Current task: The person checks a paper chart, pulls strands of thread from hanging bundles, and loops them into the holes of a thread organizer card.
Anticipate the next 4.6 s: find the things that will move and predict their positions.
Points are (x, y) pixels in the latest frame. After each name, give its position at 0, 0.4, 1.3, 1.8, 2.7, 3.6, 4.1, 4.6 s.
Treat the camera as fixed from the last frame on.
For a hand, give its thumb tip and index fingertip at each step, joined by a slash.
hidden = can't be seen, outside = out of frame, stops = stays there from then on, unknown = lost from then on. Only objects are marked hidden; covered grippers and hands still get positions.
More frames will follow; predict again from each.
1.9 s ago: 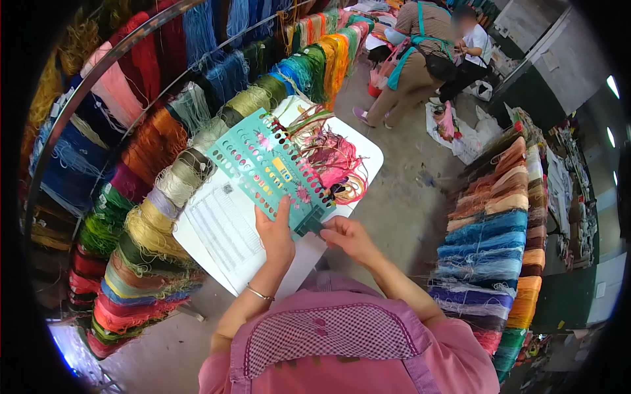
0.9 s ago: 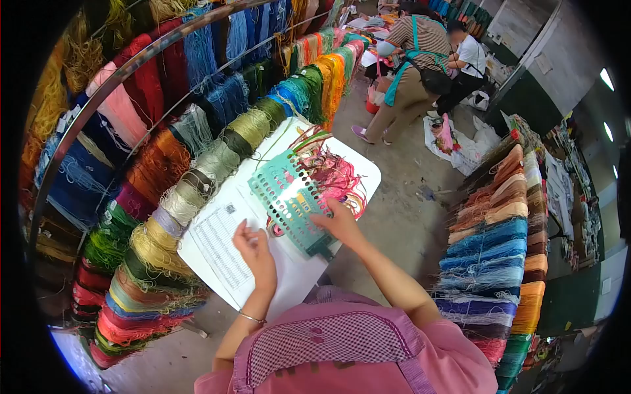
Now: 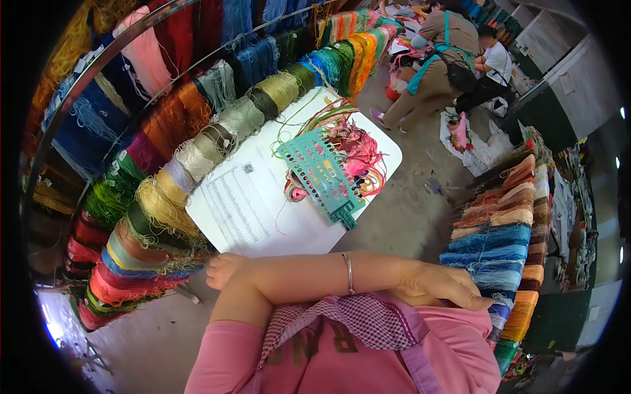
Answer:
teal thread organizer card: (319, 175) (319, 175) (318, 175) (351, 101) (313, 160) (290, 186) stops
left hand: (486, 302)/(473, 326) (471, 310)/(464, 326) (223, 219)/(212, 220) (238, 235)/(229, 222) (242, 237)/(234, 226) (115, 193)/(112, 192) (99, 202)/(99, 196) (101, 202)/(100, 202)
right hand: (234, 264)/(233, 261) (228, 280)/(226, 278) (325, 176)/(334, 164) (368, 116)/(371, 105) (331, 165)/(327, 151) (203, 213)/(197, 202) (139, 209)/(131, 203) (115, 182)/(103, 180)

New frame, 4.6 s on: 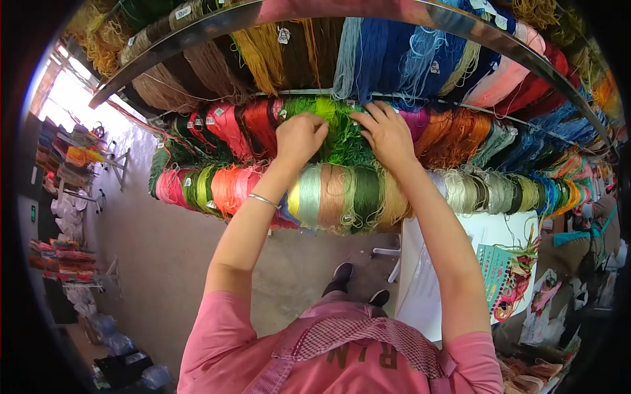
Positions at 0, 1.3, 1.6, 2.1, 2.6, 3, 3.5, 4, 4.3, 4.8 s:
teal thread organizer card: (494, 276) (494, 276) (494, 276) (494, 276) (494, 276) (494, 276) (494, 276) (494, 276) (483, 296) (482, 299)
green thread strand: hidden (336, 136) (342, 130) (341, 130) (341, 128) (345, 131) (429, 193) (496, 259) (519, 288) (514, 278)
left hand: (326, 127)/(322, 124) (332, 138)/(328, 145) (340, 118)/(341, 129) (340, 123)/(340, 130) (334, 120)/(337, 128) (343, 129)/(343, 134) (335, 131)/(337, 132) (419, 174)/(420, 161) (481, 255)/(480, 258) (485, 255)/(485, 254)
right hand: (367, 131)/(357, 115) (341, 132)/(338, 134) (347, 133)/(343, 133) (348, 135)/(345, 133) (351, 134)/(349, 132) (354, 133)/(353, 132) (475, 214)/(475, 211) (580, 295)/(581, 293) (499, 263)/(497, 263) (485, 266)/(489, 257)

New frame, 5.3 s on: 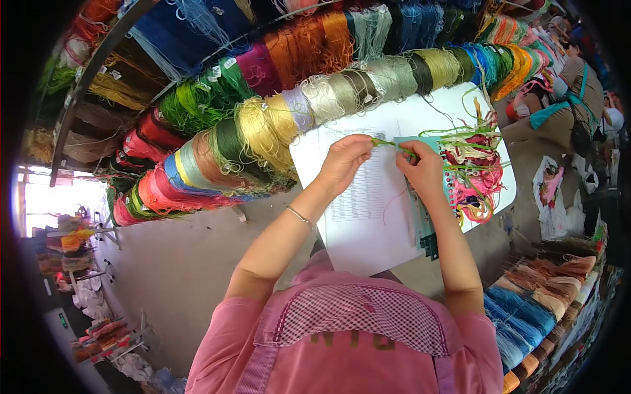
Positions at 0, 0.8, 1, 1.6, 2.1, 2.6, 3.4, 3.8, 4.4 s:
teal thread organizer card: (424, 197) (422, 188) (412, 188) (417, 181) stops
green thread strand: (392, 146) (304, 166) stops
green thread strand: hidden hidden hidden (191, 119) (193, 126) (193, 115) (193, 116) (190, 113) (236, 113)
left hand: (368, 145)/(370, 141) (217, 173)/(223, 179) (161, 182)/(159, 183) (187, 121)/(189, 126) (188, 129)/(190, 136) (186, 111)/(194, 109) (184, 112)/(191, 109) (170, 111)/(174, 112) (205, 105)/(209, 104)
right hand: (400, 157)/(404, 148) (392, 158)/(401, 137) (389, 155)/(398, 133) (252, 136)/(248, 121) (192, 111)/(192, 115) (194, 109)/(193, 112) (193, 110)/(194, 113) (198, 105)/(199, 103) (290, 124)/(293, 124)

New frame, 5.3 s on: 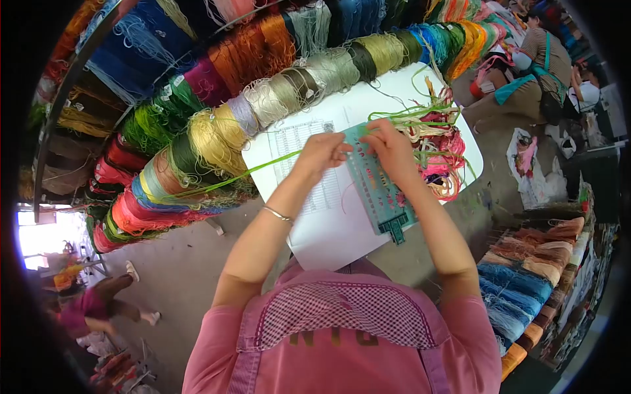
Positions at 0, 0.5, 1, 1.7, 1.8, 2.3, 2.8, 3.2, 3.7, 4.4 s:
teal thread organizer card: (377, 182) (377, 188) (375, 182) (377, 183) (375, 184) (385, 186) (384, 188) (376, 183) (371, 189) (345, 185)
green thread strand: (424, 153) (421, 154) (420, 154) (430, 155) (427, 155) (430, 156) (424, 156) (349, 135) (350, 138) (177, 177)
left hand: (344, 136)/(348, 140) (348, 139)/(355, 144) (352, 143)/(354, 142) (345, 155)/(344, 148) (347, 151)/(346, 146) (353, 137)/(355, 136) (358, 136)/(363, 138) (325, 128)/(333, 127) (320, 133)/(307, 137) (160, 118)/(155, 121)
right hand: (369, 137)/(369, 134) (362, 141)/(365, 140) (365, 142)/(368, 142) (372, 137)/(374, 134) (369, 139)/(370, 136) (363, 149)/(370, 137) (363, 148)/(370, 135) (359, 149)/(368, 135) (357, 151)/(370, 124) (337, 144)/(346, 119)

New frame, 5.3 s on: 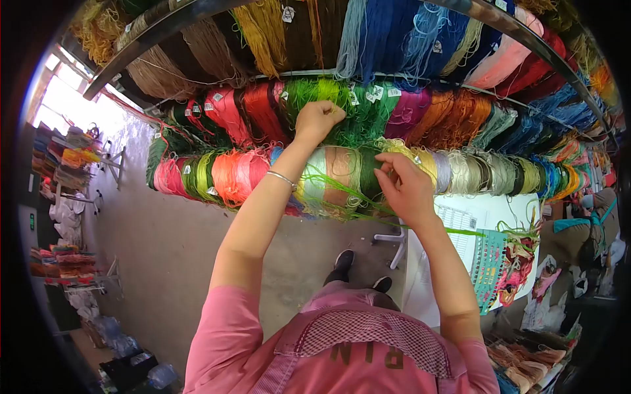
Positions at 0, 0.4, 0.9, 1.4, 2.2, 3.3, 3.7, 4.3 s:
green thread strand: hidden (344, 118) (340, 119) (340, 119) (339, 119) (340, 113) (350, 128) (551, 249)
left hand: (342, 116)/(338, 115) (340, 122)/(338, 128) (341, 130)/(336, 133) (345, 105)/(349, 110) (339, 108)/(344, 109) (326, 114)/(328, 118) (346, 118)/(354, 128) (346, 131)/(343, 116)
right hand: (381, 173)/(383, 159) (355, 111)/(355, 109) (340, 114)/(338, 113) (342, 115)/(340, 114) (346, 113)/(342, 117) (358, 110)/(357, 109) (371, 115)/(362, 126) (588, 292)/(587, 291)

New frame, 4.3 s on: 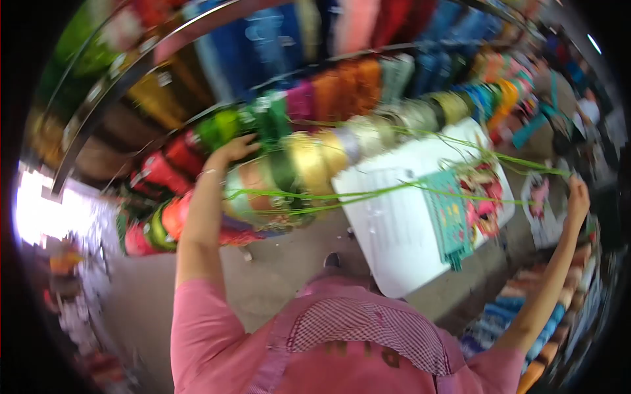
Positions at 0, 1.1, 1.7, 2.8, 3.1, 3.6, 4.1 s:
green thread strand: (513, 161) (490, 207) (485, 205) (423, 172) (392, 170) stops
left hand: (259, 146)/(255, 134) (442, 179)/(440, 181) (444, 180)/(443, 176) (398, 156)/(392, 171) (300, 147)/(297, 161) (317, 164)/(309, 171) (357, 93)/(354, 87)
right hand: (573, 177)/(572, 178) (450, 179)/(450, 177) (448, 188)/(450, 180) (443, 195)/(449, 177) (441, 195)/(448, 179) (435, 186)/(439, 173) (433, 178)/(437, 168)

